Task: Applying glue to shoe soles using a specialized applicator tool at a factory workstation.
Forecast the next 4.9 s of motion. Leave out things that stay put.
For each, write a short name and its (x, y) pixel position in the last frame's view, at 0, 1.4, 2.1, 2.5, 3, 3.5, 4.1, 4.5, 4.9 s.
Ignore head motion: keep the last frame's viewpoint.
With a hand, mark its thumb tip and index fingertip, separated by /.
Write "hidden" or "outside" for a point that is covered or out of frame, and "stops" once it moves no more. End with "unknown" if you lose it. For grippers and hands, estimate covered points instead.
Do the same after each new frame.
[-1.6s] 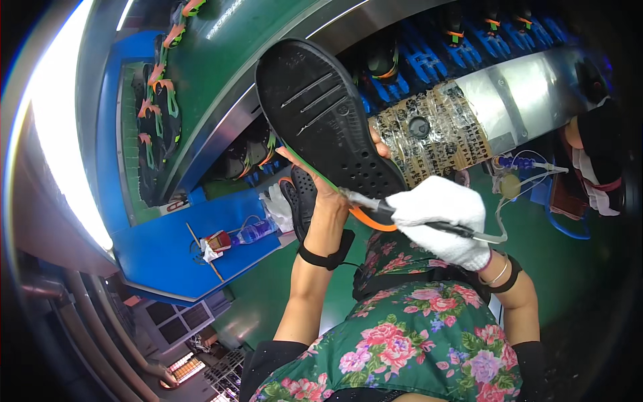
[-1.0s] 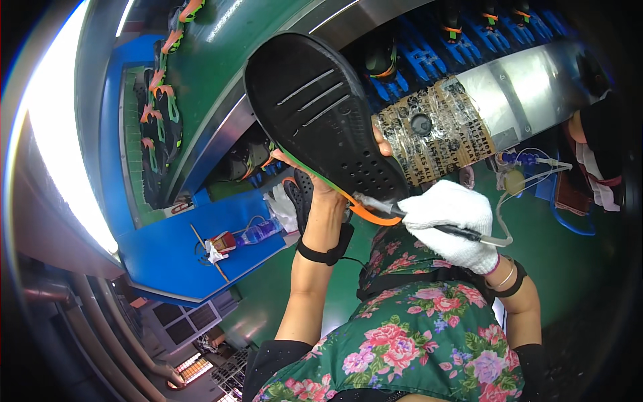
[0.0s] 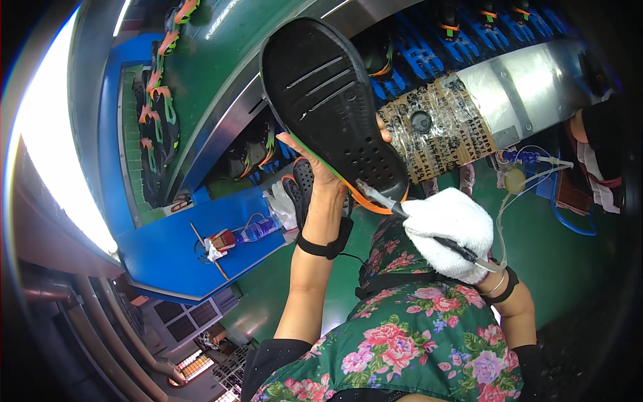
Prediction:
glue applicator brush with tube: (417, 220) (414, 238) (443, 177) (442, 177) (419, 137) (406, 182) (406, 183) (396, 212) (411, 223)
black shoe sole with orange and green trim: (335, 119) (406, 154) (399, 150) (388, 144) (403, 146) (396, 136) (366, 122) (347, 117) (341, 119)
left hand: (264, 145)/(356, 96) (371, 115)/(416, 135) (400, 162)/(418, 154) (336, 162)/(391, 140) (364, 164)/(422, 143) (364, 158)/(419, 141) (331, 139)/(407, 107) (311, 132)/(388, 90) (306, 130)/(382, 91)
right hand: (413, 234)/(410, 228) (422, 247)/(399, 244) (439, 180)/(433, 175) (438, 185)/(437, 175) (423, 185)/(402, 157) (416, 191)/(405, 179) (408, 205)/(395, 192) (403, 226)/(390, 215) (407, 229)/(402, 219)

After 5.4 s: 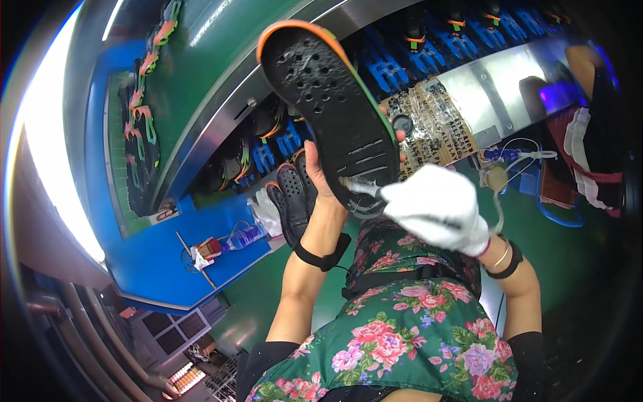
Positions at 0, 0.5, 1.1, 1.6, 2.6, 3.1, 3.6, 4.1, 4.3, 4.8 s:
glue applicator brush with tube: (402, 203) (395, 244) (401, 224) (409, 204) (416, 165) (449, 168) (489, 160) (504, 148) (486, 143) (385, 162)
black shoe sole with orange and green trim: (337, 121) (356, 127) (393, 135) (370, 134) hidden hidden hidden hidden (156, 114) (156, 114)
black shoe sole with orange and green trim: hidden hidden hidden hidden hidden hidden hidden (317, 74) (323, 173) (378, 201)
left hand: (294, 141)/(367, 102) (315, 140)/(383, 110) (328, 152)/(377, 137) (333, 144)/(378, 135) (165, 123)/(171, 102) (183, 100)/(202, 78) outside (207, 103)/(203, 88) (229, 130)/(241, 116) (323, 166)/(380, 161)
right hand: (400, 221)/(391, 213) (398, 260)/(381, 255) (406, 239)/(386, 236) (405, 214)/(400, 208) (411, 169)/(408, 155) (440, 170)/(437, 158) (483, 161)/(482, 150) (502, 147)/(501, 136) (491, 149)/(491, 133) (380, 173)/(373, 150)

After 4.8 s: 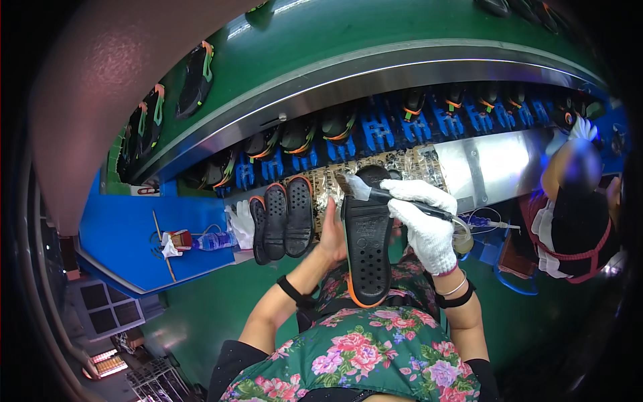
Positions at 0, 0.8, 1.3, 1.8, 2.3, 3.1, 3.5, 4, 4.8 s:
glue applicator brush with tube: (397, 200) (366, 203) (377, 214) (393, 200) (375, 238) (385, 248) (386, 245) (382, 262) (392, 259)
black shoe sole with orange and green trim: (368, 236) (369, 203) (370, 197) (363, 199) (358, 196) (346, 187) (340, 182) (337, 173) (342, 165)
left hand: (327, 193)/(378, 201) (320, 202)/(376, 189) (338, 204)/(372, 190) (321, 195)/(366, 179) (330, 202)/(382, 208) (299, 183)/(376, 189) (289, 179)/(365, 174) (276, 178)/(359, 164) (288, 171)/(370, 168)
right hand: (391, 208)/(390, 188) (363, 226)/(351, 206) (377, 238)/(377, 210) (393, 226)/(392, 210) (374, 242)/(368, 226) (378, 259)/(375, 246) (381, 262)/(377, 246) (380, 271)/(378, 262) (388, 268)/(390, 258)

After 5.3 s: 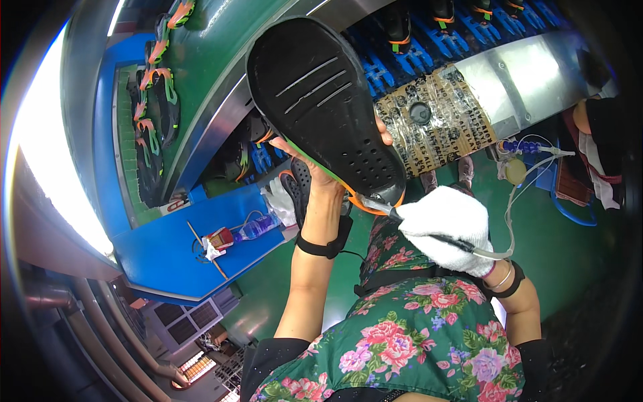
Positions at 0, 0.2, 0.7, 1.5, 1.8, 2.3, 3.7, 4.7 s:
glue applicator brush with tube: (414, 224) (407, 228) (414, 227) (419, 236) (415, 232) (417, 218) (402, 130) (404, 153)
black shoe sole with orange and green trim: (328, 119) (334, 115) (347, 115) (383, 136) (403, 143) (397, 155) (403, 141) (360, 118)
left hand: (261, 150)/(358, 107) (265, 143)/(362, 104) (276, 140)/(373, 97) (306, 128)/(399, 115) (341, 117)/(411, 130) (365, 118)/(414, 141) (362, 162)/(411, 140) (327, 135)/(398, 99)
right hand: (412, 234)/(406, 223) (408, 241)/(398, 232) (412, 235)/(410, 228) (416, 244)/(408, 238) (413, 244)/(399, 243) (412, 235)/(401, 230) (409, 175)/(381, 146) (410, 180)/(400, 168)

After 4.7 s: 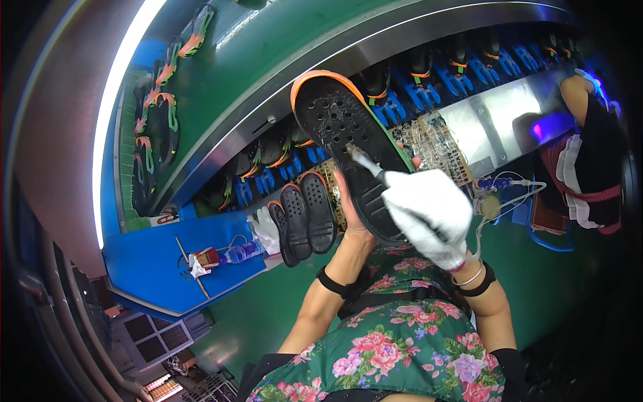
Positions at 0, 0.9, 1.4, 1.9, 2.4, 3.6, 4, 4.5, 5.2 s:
glue applicator brush with tube: (394, 186) (399, 243) (405, 234) (401, 254) (401, 261) (390, 246) (396, 190) (431, 192) (477, 184)
black shoe sole with orange and green trim: (357, 156) (342, 150) (356, 142) (390, 143) (407, 152) (322, 170) (221, 143) hidden hidden
left hand: (327, 168)/(390, 142) (311, 157)/(375, 126) (311, 160)/(381, 130) (329, 154)/(392, 145) (346, 157)/(386, 153) (298, 178)/(352, 158) (169, 157)/(191, 122) (245, 83)/(250, 73) (362, 15)/(357, 7)
right hand: (397, 209)/(390, 197) (394, 246)/(389, 236) (398, 251)/(391, 242) (399, 269)/(385, 263) (405, 268)/(394, 264) (386, 250)/(381, 242) (400, 195)/(395, 181) (424, 195)/(421, 184) (471, 184)/(469, 173)

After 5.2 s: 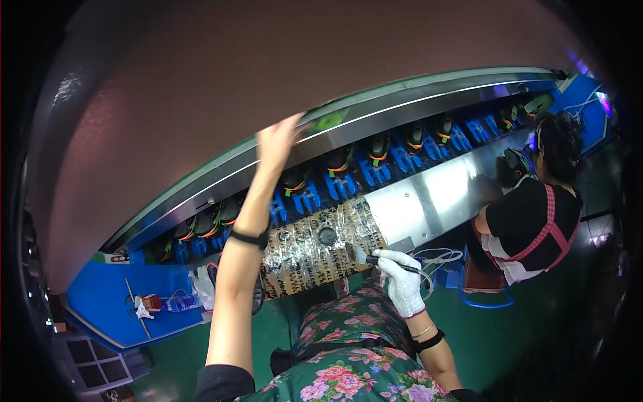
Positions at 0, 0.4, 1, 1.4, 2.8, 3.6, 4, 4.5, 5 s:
glue applicator brush with tube: (387, 263) (372, 248) (308, 265) (302, 257) (283, 289) (297, 298) (293, 299) (296, 310) (301, 312)
black shoe sole with orange and green trim: (316, 122) (248, 269) (298, 299) (287, 273) (288, 258) (268, 256) (260, 251) (253, 243) (246, 240)
left hand: (289, 112)/(286, 103) (186, 225)/(192, 213) (259, 275)/(316, 283) (242, 263)/(293, 247) (249, 259)/(289, 246) (229, 253)/(287, 246) (218, 250)/(281, 240) (204, 251)/(268, 226) (197, 255)/(266, 227)
right hand: (380, 263)/(379, 253) (374, 257)/(373, 242) (302, 271)/(298, 256) (297, 262)/(291, 248) (283, 297)/(269, 287) (291, 308)/(279, 299) (294, 313)/(280, 306) (297, 317)/(289, 311) (300, 317)/(294, 310)

